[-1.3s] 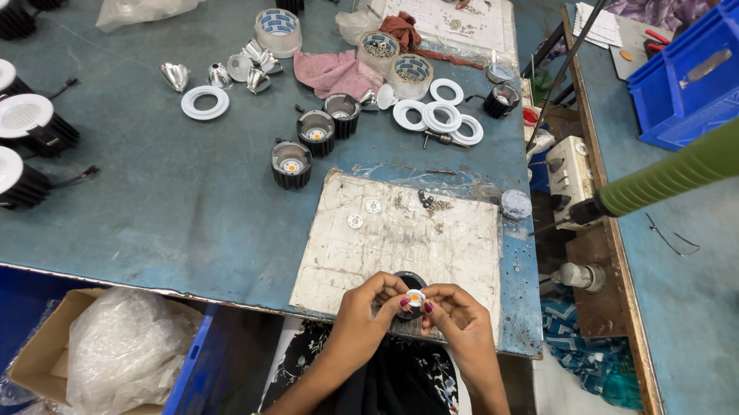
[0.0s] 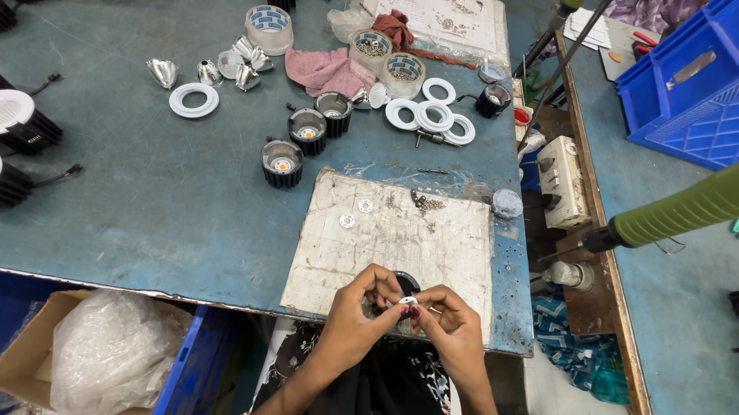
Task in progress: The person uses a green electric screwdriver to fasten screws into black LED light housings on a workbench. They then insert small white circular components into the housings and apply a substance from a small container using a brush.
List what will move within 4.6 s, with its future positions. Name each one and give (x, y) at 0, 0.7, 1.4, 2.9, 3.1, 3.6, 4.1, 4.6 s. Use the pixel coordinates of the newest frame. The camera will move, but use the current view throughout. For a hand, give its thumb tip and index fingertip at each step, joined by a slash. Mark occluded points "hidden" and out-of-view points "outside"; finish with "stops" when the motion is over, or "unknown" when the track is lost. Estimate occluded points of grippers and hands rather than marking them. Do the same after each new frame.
right hand: (416, 309)/(413, 300) (412, 310)/(409, 298) (412, 308)/(408, 300) (522, 207)/(520, 201) (517, 210)/(518, 207) (523, 213)/(523, 210) (527, 215)/(524, 215) (515, 211)/(515, 209)

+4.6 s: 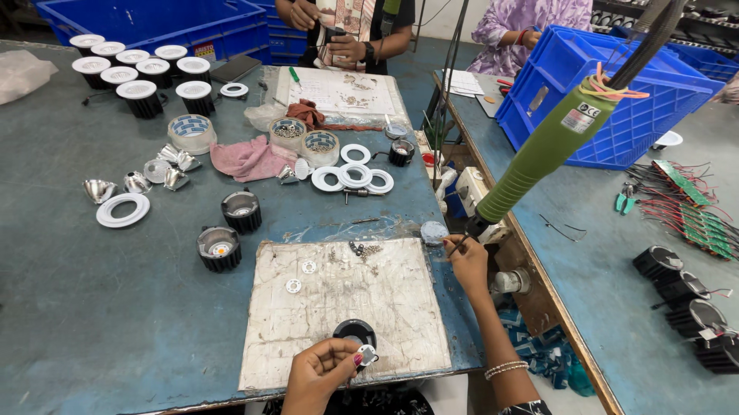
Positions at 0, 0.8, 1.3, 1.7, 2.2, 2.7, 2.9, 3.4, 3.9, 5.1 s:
thin paste applicator stick: (441, 239) (452, 245) (472, 312) (402, 360) (373, 360) (372, 364) (374, 364) (379, 363) (388, 358) (466, 257)
right hand: (444, 241)/(444, 240) (463, 250)/(461, 249) (480, 322)/(473, 315) (405, 375)/(407, 362) (382, 376)/(384, 370) (385, 394)/(383, 377) (391, 391)/(386, 375) (402, 385)/(398, 371) (407, 366)/(399, 358) (481, 265)/(478, 262)

